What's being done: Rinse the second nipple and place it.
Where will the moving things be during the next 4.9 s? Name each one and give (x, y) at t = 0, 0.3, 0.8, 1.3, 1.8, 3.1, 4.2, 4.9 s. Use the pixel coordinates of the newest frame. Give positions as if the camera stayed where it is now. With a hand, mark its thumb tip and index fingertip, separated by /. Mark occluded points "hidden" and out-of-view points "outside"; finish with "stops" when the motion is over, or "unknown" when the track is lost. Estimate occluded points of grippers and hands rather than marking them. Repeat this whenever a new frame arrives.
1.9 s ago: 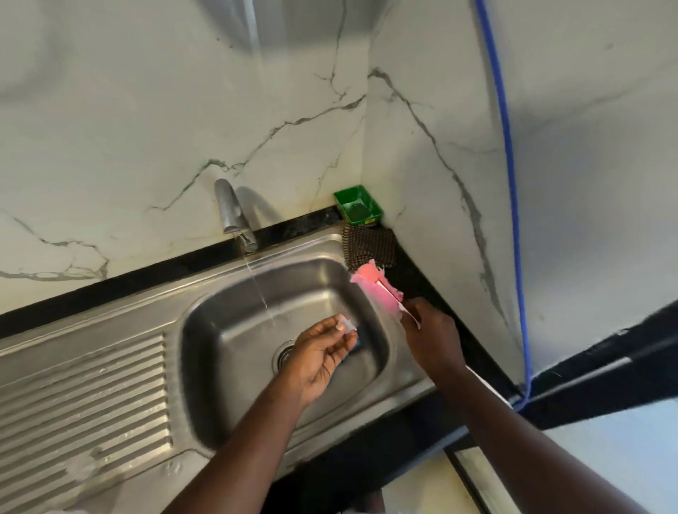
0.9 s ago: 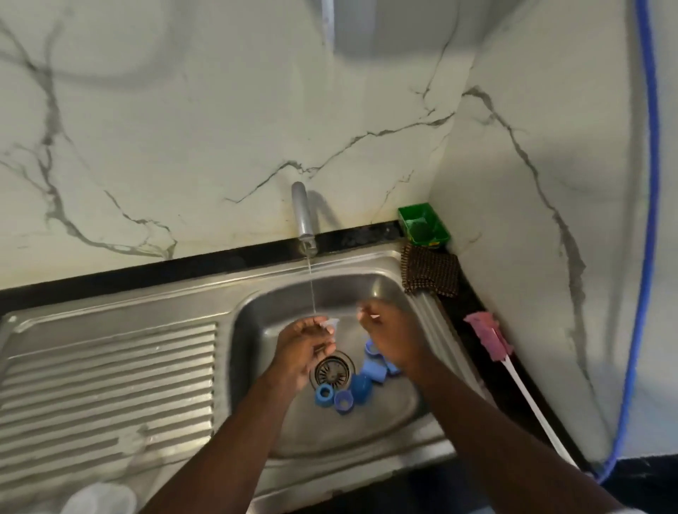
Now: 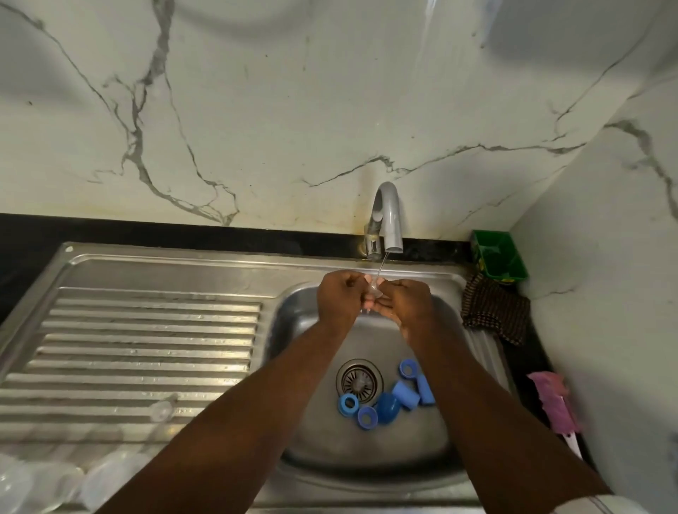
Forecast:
clear silicone bottle nipple: (373, 289) (385, 291) (379, 291) (363, 283) (382, 266) (371, 290) (322, 331) (133, 381)
left hand: (364, 277)/(368, 283) (383, 294)/(381, 287) (379, 288)/(376, 289) (361, 291)/(355, 284) (352, 283)/(359, 285) (368, 296)/(364, 288) (316, 328)/(316, 321) (108, 382)/(123, 365)
right hand: (377, 284)/(375, 285) (386, 287)/(379, 287) (380, 290)/(375, 288) (357, 293)/(360, 276) (374, 274)/(381, 260) (369, 301)/(370, 285) (323, 328)/(323, 329) (147, 363)/(140, 365)

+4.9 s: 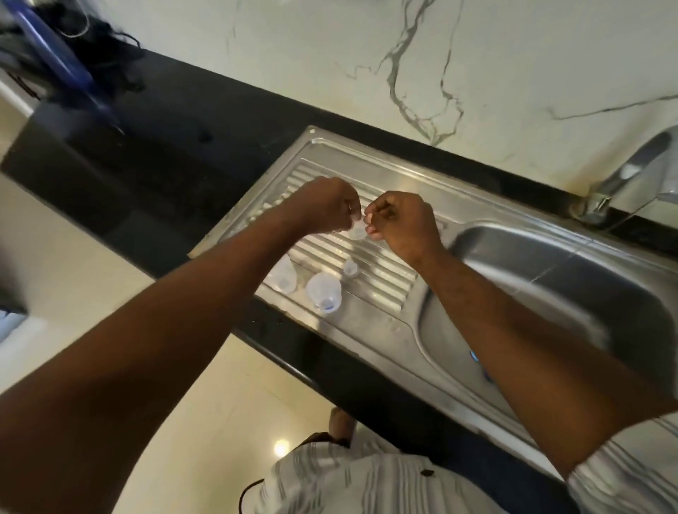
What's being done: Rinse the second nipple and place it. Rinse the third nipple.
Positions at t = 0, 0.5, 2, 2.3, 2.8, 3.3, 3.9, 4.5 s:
clear silicone bottle nipple: (357, 229) (321, 249) (315, 249) stops
clear silicone bottle nipple: hidden hidden hidden hidden (492, 337) (553, 265) (568, 263) (571, 253)
left hand: (346, 220)/(356, 214) (315, 245)/(321, 239) (497, 314)/(499, 315) (491, 314)/(495, 316) (498, 313)/(497, 317) (547, 275)/(554, 265) (560, 254)/(557, 259) (565, 248)/(568, 252)
right hand: (373, 219)/(369, 218) (382, 220)/(383, 215) (556, 351)/(552, 353) (524, 337)/(524, 337) (498, 339)/(499, 334) (555, 263)/(548, 264) (558, 265)/(558, 262) (575, 255)/(585, 257)

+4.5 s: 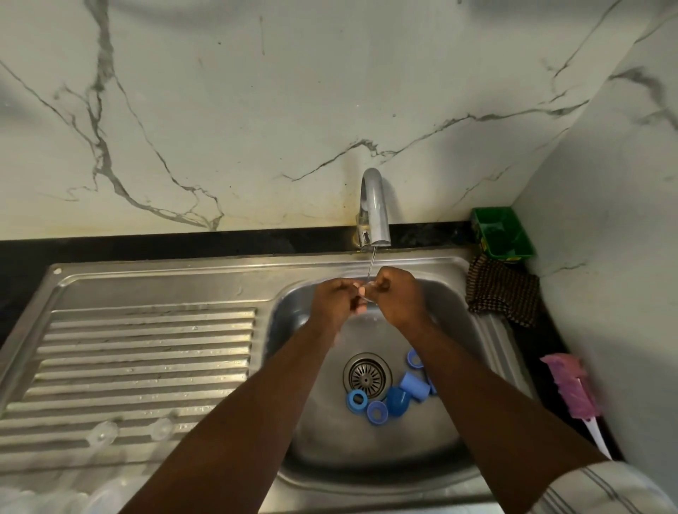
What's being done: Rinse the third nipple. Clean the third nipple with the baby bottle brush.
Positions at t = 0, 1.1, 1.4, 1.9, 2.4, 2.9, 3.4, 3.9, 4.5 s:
pink sponge bottle brush with white handle: (584, 408) (584, 408) (584, 408) (584, 408) (584, 408) (580, 408) (564, 384) (404, 335) (364, 321)
clear silicone bottle nipple: (363, 290) (369, 279) (371, 284) (368, 291) (374, 341) (474, 391) (457, 372) (373, 336) (326, 332)
left hand: (358, 287)/(363, 288) (375, 288)/(371, 274) (374, 292)/(368, 278) (370, 286)/(368, 286) (380, 332)/(379, 338) (479, 378)/(484, 391) (450, 372)/(459, 366) (384, 350)/(377, 333) (331, 338)/(337, 332)
right hand: (366, 291)/(372, 292) (379, 283)/(376, 279) (367, 295)/(369, 293) (366, 289)/(363, 297) (397, 326)/(390, 326) (613, 443)/(603, 432) (596, 433)/(601, 434) (438, 386)/(437, 387) (384, 375)/(387, 384)

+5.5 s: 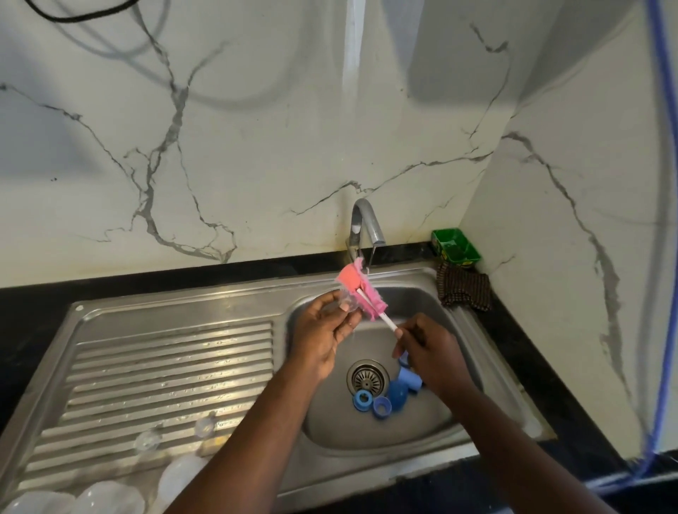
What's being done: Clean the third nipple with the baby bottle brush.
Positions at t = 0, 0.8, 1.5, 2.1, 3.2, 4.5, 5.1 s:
pink sponge bottle brush with white handle: (376, 308) (413, 320) (408, 317) (412, 311) (409, 322) (526, 356) (480, 334)
clear silicone bottle nipple: (347, 302) (384, 315) (379, 308) (391, 309) (376, 318) (485, 359) (457, 318)
left hand: (350, 307)/(345, 294) (384, 320)/(351, 268) (387, 309)/(359, 294) (398, 313)/(391, 305) (382, 320)/(379, 315) (487, 353)/(493, 362) (455, 313)/(466, 314)
right hand: (399, 331)/(403, 339) (444, 343)/(449, 348) (432, 342)/(440, 344) (442, 334)/(445, 335) (444, 341)/(445, 344) (550, 380)/(548, 379) (499, 367)/(513, 364)

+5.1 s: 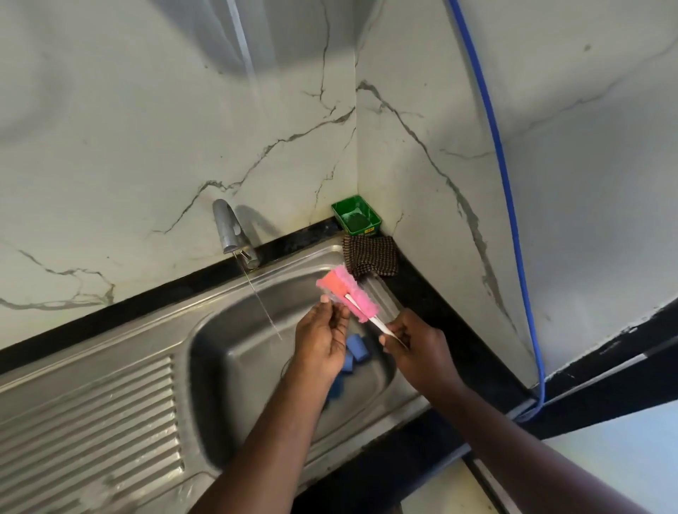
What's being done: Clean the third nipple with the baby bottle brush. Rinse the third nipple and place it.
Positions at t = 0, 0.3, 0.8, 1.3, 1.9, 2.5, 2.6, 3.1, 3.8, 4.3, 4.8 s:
pink sponge bottle brush with white handle: (366, 311) (354, 318) (394, 305) (444, 320) stops
clear silicone bottle nipple: (333, 304) (315, 307) (336, 308) (350, 337) (269, 310) (248, 288) (249, 288) (247, 285) (248, 289) (247, 285) (247, 291)
left hand: (331, 299)/(339, 299) (316, 307)/(323, 307) (327, 308)/(343, 312) (343, 334)/(353, 341) (263, 308)/(271, 305) (249, 284)/(252, 282) (250, 283)/(251, 284) (249, 287)/(245, 280) (239, 302)/(242, 301) (237, 292)/(243, 289) (236, 301)/(242, 301)
right hand: (385, 341)/(394, 335) (377, 342)/(387, 339) (412, 330)/(416, 324) (464, 344)/(460, 334) (293, 305)/(286, 294) (250, 295)/(249, 291) (251, 295)/(248, 288) (253, 289)/(248, 286) (247, 302)/(246, 290) (245, 290)/(245, 283) (246, 299)/(245, 289)

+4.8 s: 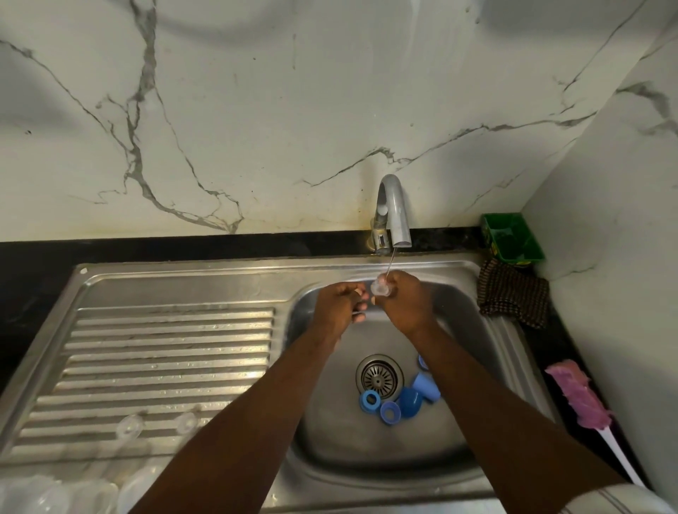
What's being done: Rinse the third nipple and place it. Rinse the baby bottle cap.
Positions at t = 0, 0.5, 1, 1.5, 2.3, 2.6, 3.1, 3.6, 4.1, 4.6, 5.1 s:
clear silicone bottle nipple: (381, 286) (385, 285) (387, 291) (384, 288) (267, 321) (139, 374) (79, 431) stops
left hand: (363, 289)/(366, 291) (368, 290)/(377, 289) (385, 284)/(387, 279) (388, 282)/(386, 281) (239, 322)/(246, 307) (70, 379)/(84, 367) outside/(11, 412) (72, 374)/(85, 359) (330, 360)/(337, 365) (350, 377)/(356, 375) (345, 383)/(349, 382)
right hand: (374, 292)/(376, 281) (376, 294)/(380, 282) (386, 290)/(379, 284) (381, 298)/(379, 294) (259, 325)/(260, 321) (125, 379)/(125, 370) (53, 434)/(53, 429) (112, 389)/(110, 388) (386, 360)/(381, 362) (398, 408)/(398, 408) (374, 400)/(371, 384)

